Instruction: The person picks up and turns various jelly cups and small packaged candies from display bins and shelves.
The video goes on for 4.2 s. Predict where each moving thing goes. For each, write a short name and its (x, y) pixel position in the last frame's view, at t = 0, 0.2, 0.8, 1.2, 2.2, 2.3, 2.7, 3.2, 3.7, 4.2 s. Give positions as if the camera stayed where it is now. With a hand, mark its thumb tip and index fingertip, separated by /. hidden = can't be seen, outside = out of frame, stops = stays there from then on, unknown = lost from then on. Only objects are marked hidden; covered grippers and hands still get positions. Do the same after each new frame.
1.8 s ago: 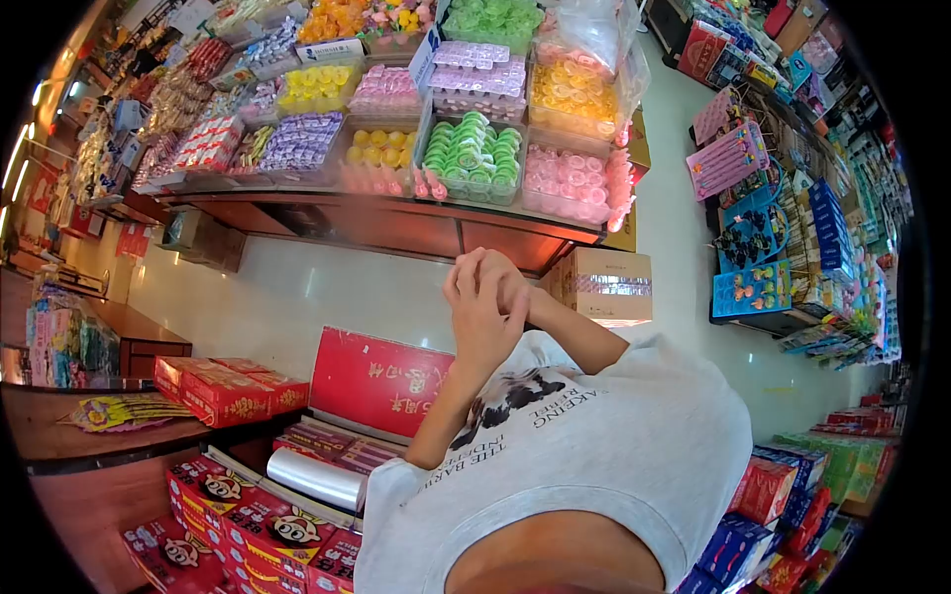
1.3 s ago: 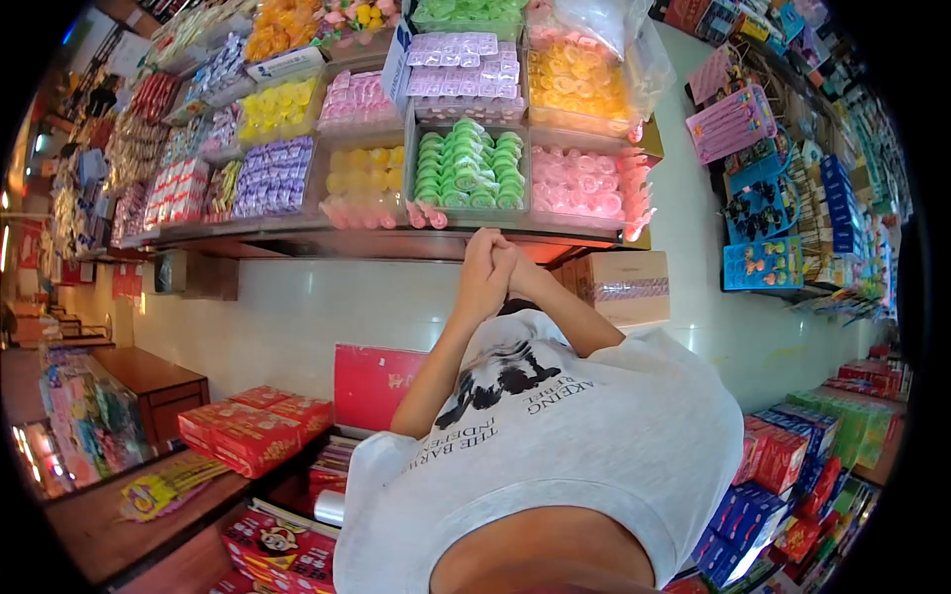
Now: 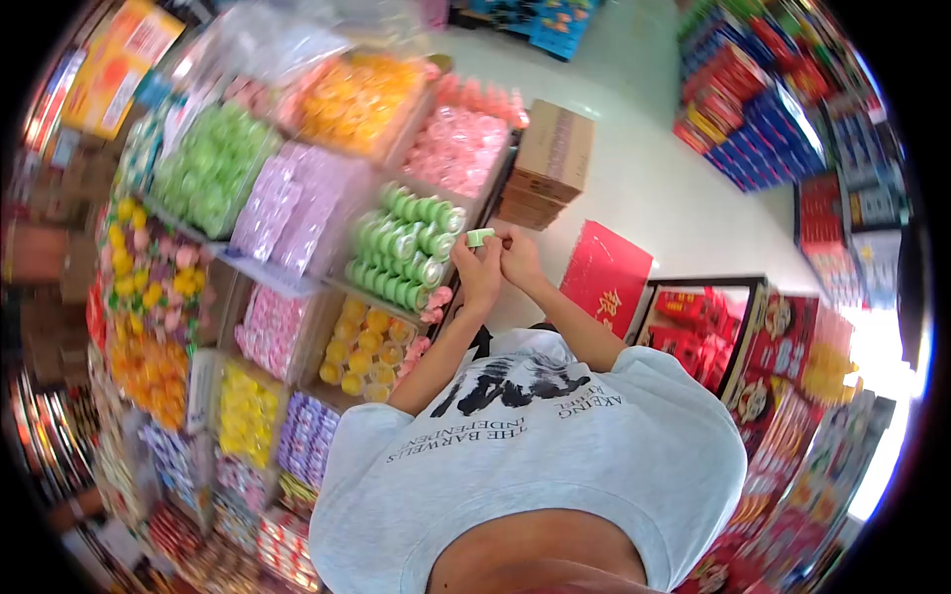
green jelly cup: (478, 238) (558, 247) (722, 366) (749, 399) (801, 421) (801, 423) (810, 420) (809, 415) (808, 415) (824, 412)
left hand: (491, 238)/(467, 235) (569, 255)/(546, 240) (719, 375)/(719, 352) (744, 406)/(750, 387) (797, 430)/(801, 417) (798, 432)/(802, 418) (807, 430)/(807, 417) (805, 425)/(806, 413) (803, 428)/(808, 416) (807, 430)/(822, 424)
right hand: (491, 241)/(497, 237) (568, 255)/(575, 254) (718, 378)/(725, 377) (744, 402)/(748, 407) (794, 419)/(798, 430) (794, 420)/(799, 431) (805, 420)/(809, 425) (805, 415)/(808, 419) (803, 417)/(806, 420) (819, 425)/(830, 410)

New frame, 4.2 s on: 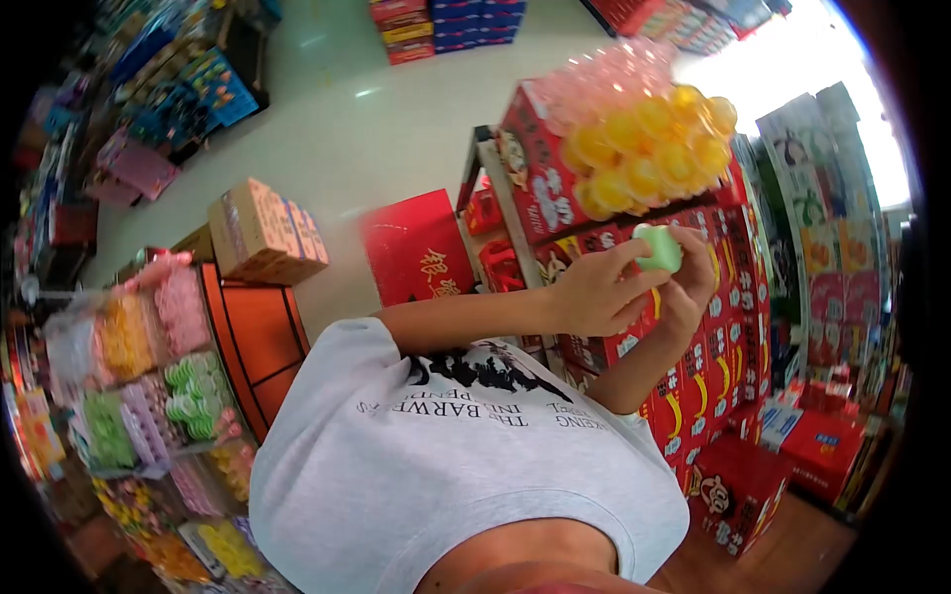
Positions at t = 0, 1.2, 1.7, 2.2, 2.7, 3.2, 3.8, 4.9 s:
green jelly cup: (657, 248) (198, 404) (192, 399) (201, 402) (197, 398) hidden hidden hidden
small lilac jelly cup: hidden hidden hidden hidden hidden hidden (136, 415) (286, 387)
left hand: (639, 304)/(662, 278) (205, 409)/(189, 409) (200, 400)/(195, 407) (203, 403)/(203, 411) (196, 401)/(197, 407) (140, 413)/(145, 420) (130, 419)/(136, 421) (286, 393)/(277, 383)
right hand: (661, 279)/(673, 232) (202, 409)/(204, 398) (190, 400)/(190, 392) (204, 396)/(202, 391) (200, 395)/(197, 388) (149, 403)/(149, 396) (138, 414)/(136, 410) (301, 406)/(299, 404)

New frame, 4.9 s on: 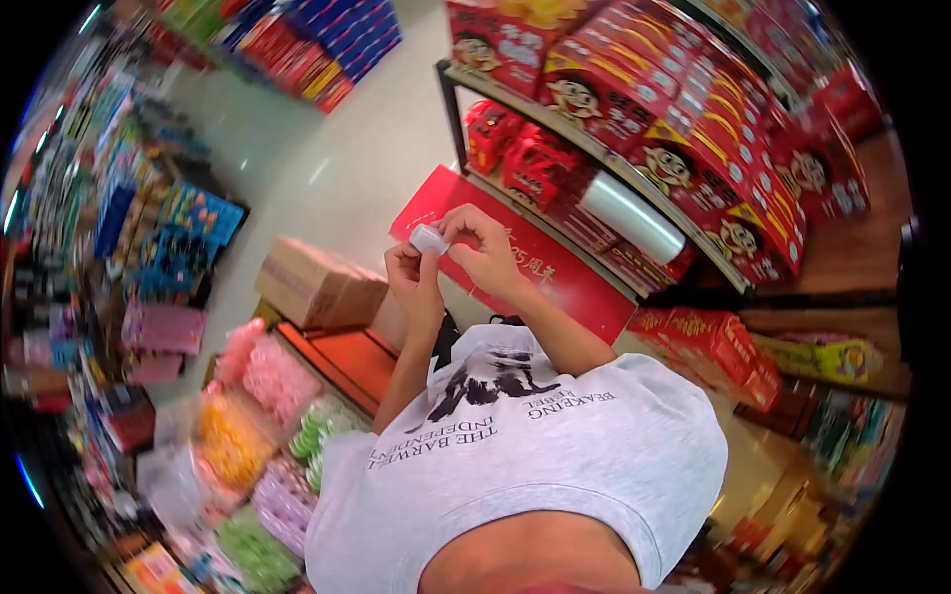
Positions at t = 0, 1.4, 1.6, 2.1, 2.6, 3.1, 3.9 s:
small lilac jelly cup: (428, 239) (614, 22) (612, 14) stops
left hand: (430, 253)/(416, 250) (621, 31)/(607, 22) (624, 17)/(606, 15) (619, 23)/(604, 13) stops
right hand: (452, 248)/(449, 238) (616, 29)/(620, 23) (613, 19)/(616, 12) stops

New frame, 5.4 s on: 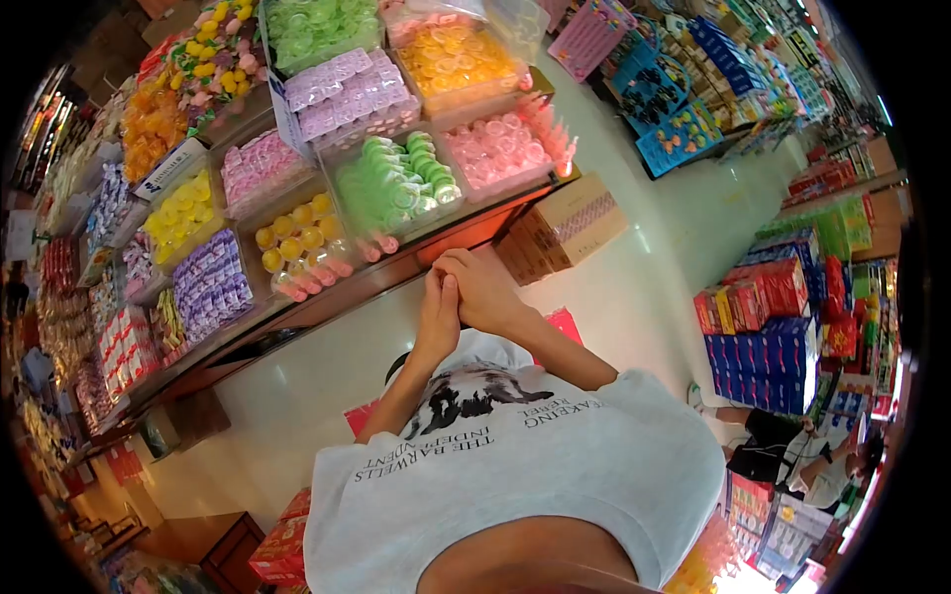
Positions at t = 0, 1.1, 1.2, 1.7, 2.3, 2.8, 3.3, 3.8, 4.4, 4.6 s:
small lilac jelly cup: hidden (344, 92) (339, 95) (352, 93) (520, 170) (609, 470) (617, 555) (640, 564) outside outside
left hand: (448, 278)/(450, 265) (351, 89)/(333, 103) (343, 91)/(331, 104) (357, 100)/(342, 102) (507, 158)/(509, 147) (628, 451)/(634, 447) (635, 544)/(638, 544) (652, 560)/(653, 560) outside outside
right hand: (451, 291)/(440, 270) (344, 109)/(350, 90) (339, 108)/(346, 91) (365, 96)/(370, 88) (523, 188)/(525, 189) (592, 469)/(590, 469) (605, 549)/(602, 550) (625, 571)/(626, 556) outside outside

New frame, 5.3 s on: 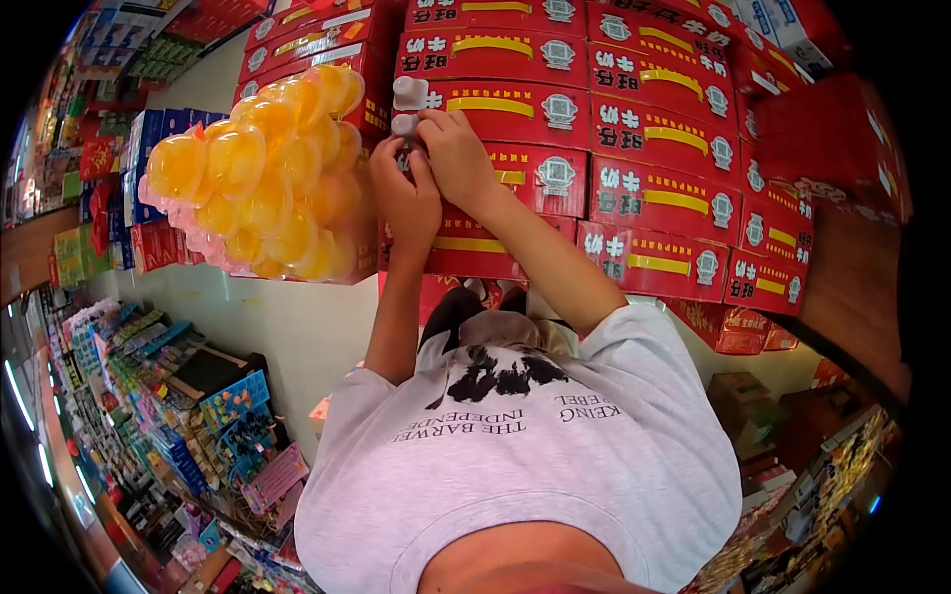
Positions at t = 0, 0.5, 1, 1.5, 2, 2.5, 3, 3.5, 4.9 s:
small lilac jelly cup: hidden hidden hidden hidden hidden hidden hidden (425, 569) (415, 507)
left hand: (418, 152)/(402, 139) (418, 148)/(408, 136) (445, 261)/(425, 233) (405, 456)/(392, 448) (450, 505)/(442, 511) (452, 543)/(448, 543) (432, 568)/(429, 572) (427, 560)/(427, 563) (414, 497)/(411, 493)
right hand: (422, 148)/(420, 132) (425, 142)/(425, 124) (413, 156)/(426, 142) (410, 485)/(397, 462) (459, 543)/(442, 529) (461, 565)/(449, 552) (438, 582)/(434, 575) (425, 560)/(417, 559) (427, 499)/(425, 493)

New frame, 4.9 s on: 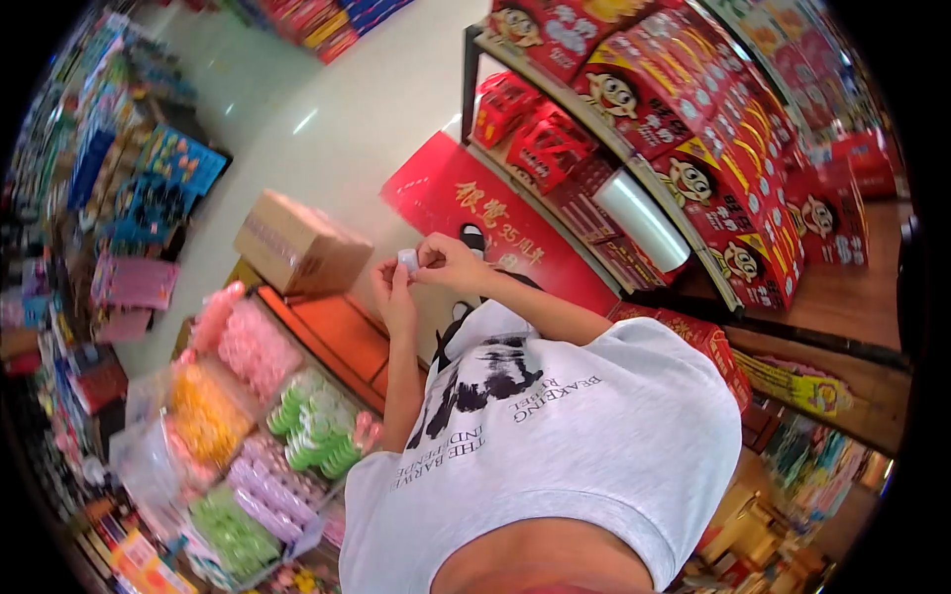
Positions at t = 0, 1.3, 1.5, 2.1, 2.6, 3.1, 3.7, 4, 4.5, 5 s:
small lilac jelly cup: (409, 261) (671, 41) (668, 26) (659, 18) (661, 20) (676, 24) hidden hidden hidden hidden
left hand: (399, 264)/(395, 261) (670, 63)/(655, 42) (666, 50)/(650, 29) (663, 49)/(644, 25) (663, 47)/(644, 24) (662, 75)/(642, 55) (463, 182)/(457, 175) (371, 307)/(388, 299) (325, 410)/(348, 397) (268, 457)/(279, 454)
right hand: (416, 277)/(423, 264) (660, 60)/(668, 57) (662, 41)/(667, 43) (651, 40)/(657, 38) (651, 39)/(658, 39) (643, 54)/(651, 56) (441, 180)/(450, 172) (353, 316)/(361, 303) (319, 416)/(328, 401) (264, 467)/(258, 458)

